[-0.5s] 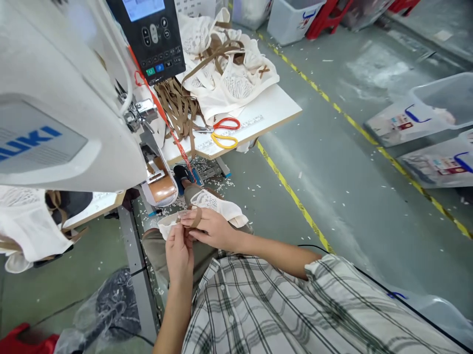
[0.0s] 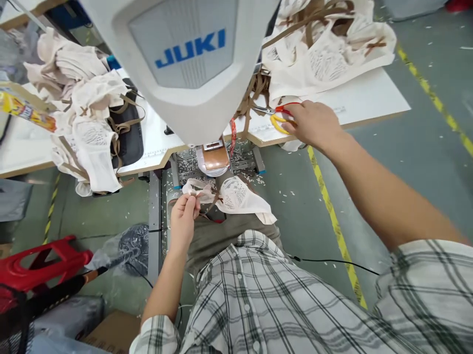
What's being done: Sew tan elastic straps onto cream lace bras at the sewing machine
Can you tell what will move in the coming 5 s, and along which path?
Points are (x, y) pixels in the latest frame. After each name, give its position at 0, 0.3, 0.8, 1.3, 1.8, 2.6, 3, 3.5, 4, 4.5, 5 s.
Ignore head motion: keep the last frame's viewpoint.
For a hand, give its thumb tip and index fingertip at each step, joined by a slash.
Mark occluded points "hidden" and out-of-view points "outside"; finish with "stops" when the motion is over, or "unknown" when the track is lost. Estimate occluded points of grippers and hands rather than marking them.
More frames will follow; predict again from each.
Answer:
scissors with red and yellow handles: (279, 115) (297, 129) (244, 208) (234, 207) (237, 207) (248, 203) (239, 209) stops
left hand: (195, 195)/(199, 203) (199, 199)/(201, 199) (208, 198)/(205, 195) (209, 199)/(207, 195) (212, 202)/(212, 199) stops
right hand: (281, 120)/(289, 109) (301, 141)/(305, 126) (250, 227)/(238, 197) (239, 224)/(228, 196) (235, 211)/(229, 192) (242, 207)/(238, 190) (239, 213)/(233, 194) stops

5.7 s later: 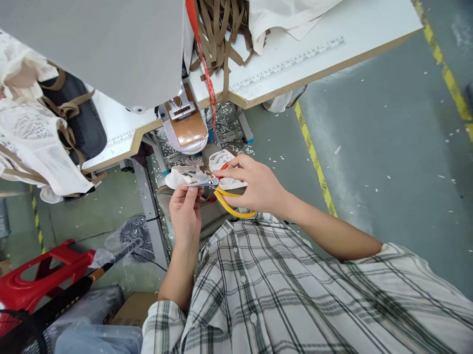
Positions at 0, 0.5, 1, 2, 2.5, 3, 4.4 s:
cream lace bra with tan straps: (207, 170) (207, 176) (212, 177) (215, 175) (205, 188) (170, 195) (190, 178)
scissors with red and yellow handles: (223, 187) (238, 176) (267, 69) (267, 59) stops
small thread snips on a red ribbon: (216, 138) (216, 138) (216, 138) (219, 133) hidden hidden (194, 185)
left hand: (197, 186)/(194, 186) (192, 185)/(190, 186) (176, 190)/(169, 187) (167, 201)/(168, 196) (155, 215)/(158, 219) (75, 200)/(77, 196) (177, 189)/(175, 185)
right hand: (223, 192)/(214, 173) (233, 183)/(226, 163) (266, 70)/(281, 51) (223, 126)/(221, 142) unknown

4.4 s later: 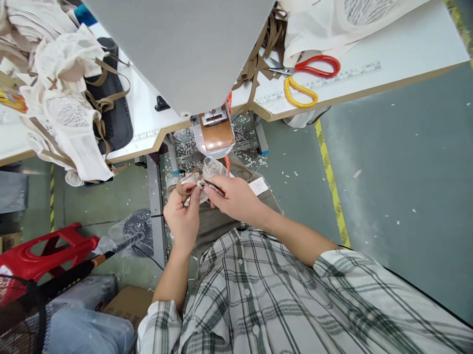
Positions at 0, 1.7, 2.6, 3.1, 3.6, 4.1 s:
cream lace bra with tan straps: (210, 179) (204, 183) (259, 187) (228, 154) (229, 141) (231, 138)
small thread snips on a red ribbon: (214, 187) (315, 137) hidden hidden hidden hidden
left hand: (197, 188)/(195, 185) (172, 184)/(174, 183) (252, 182)/(247, 198) (205, 150)/(213, 137) (231, 155)/(223, 126) (226, 154)/(221, 127)
right hand: (205, 190)/(210, 198) (303, 143)/(317, 146) (262, 149)/(255, 160) (222, 103)/(225, 109) (217, 95)/(214, 100) (217, 89)/(215, 97)

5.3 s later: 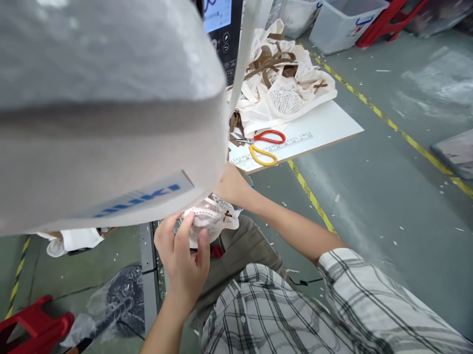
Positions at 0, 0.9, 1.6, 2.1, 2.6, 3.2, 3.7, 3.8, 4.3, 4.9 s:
cream lace bra with tan straps: (211, 218) (207, 220) (205, 236) (208, 254) (215, 256) (220, 271) (218, 261) (218, 261) (217, 262) (218, 272)
left hand: (202, 230)/(194, 214) (188, 221)/(180, 207) (199, 223)/(186, 220) (209, 244)/(203, 251) (210, 259)/(202, 268) (215, 266)/(218, 273) (205, 271)/(206, 272) (203, 270)/(204, 271) (197, 257)/(199, 261) (206, 265)/(204, 268)
right hand: (199, 178)/(195, 179) (196, 182)/(193, 183) (210, 195)/(214, 199) (221, 220)/(223, 223) (239, 298)/(241, 298) (234, 231)/(227, 217) (213, 228)/(215, 218) (212, 229)/(215, 221) (223, 242)/(214, 233) (222, 260)/(209, 251)

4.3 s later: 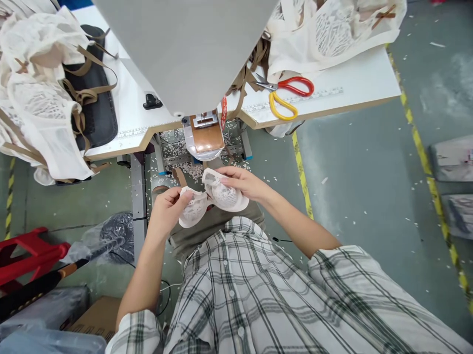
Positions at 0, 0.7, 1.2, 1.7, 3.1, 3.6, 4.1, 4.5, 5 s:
cream lace bra with tan straps: (210, 200) (210, 205) (208, 206) (215, 196) hidden (42, 115) stops
cream lace bra with tan straps: (336, 34) (336, 34) (336, 34) (336, 34) (335, 10) outside (289, 185) (228, 202) (226, 199)
left hand: (191, 192)/(192, 198) (200, 197)/(197, 202) (200, 196)/(198, 199) (179, 188)/(181, 193) unknown
right hand: (220, 181)/(210, 176) (217, 196)/(204, 188) (214, 197)/(202, 191) (238, 179)/(238, 179) outside outside (418, 221)/(404, 212) (248, 218)/(243, 208) (223, 196)/(225, 194)

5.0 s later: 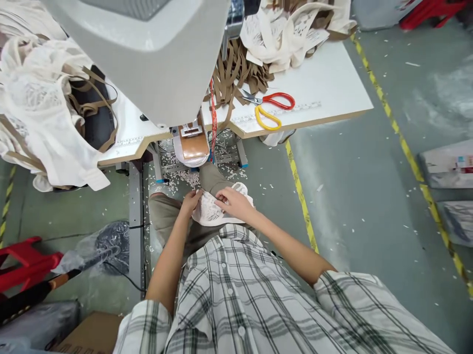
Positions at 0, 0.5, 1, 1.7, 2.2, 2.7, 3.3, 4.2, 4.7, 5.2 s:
cream lace bra with tan straps: (220, 206) (211, 211) (212, 211) (201, 203) (211, 210) (209, 209) (205, 208) (202, 216) (202, 203) (204, 203)
left hand: (204, 187)/(204, 194) (195, 201)/(199, 196) (201, 204)/(203, 204) (186, 206)/(184, 212) (179, 202)/(185, 208) (179, 202)/(182, 207) (179, 203)/(177, 208) (188, 209)/(187, 211) (183, 210)/(182, 214) (185, 209)/(183, 213)
right hand: (216, 202)/(218, 200) (198, 198)/(195, 191) (198, 193)/(192, 194) (203, 221)/(198, 223) (218, 180)/(216, 171) (216, 179)/(215, 179) (216, 190)/(214, 191) (195, 201)/(192, 198) (192, 222)/(189, 220) (194, 223)/(190, 220)

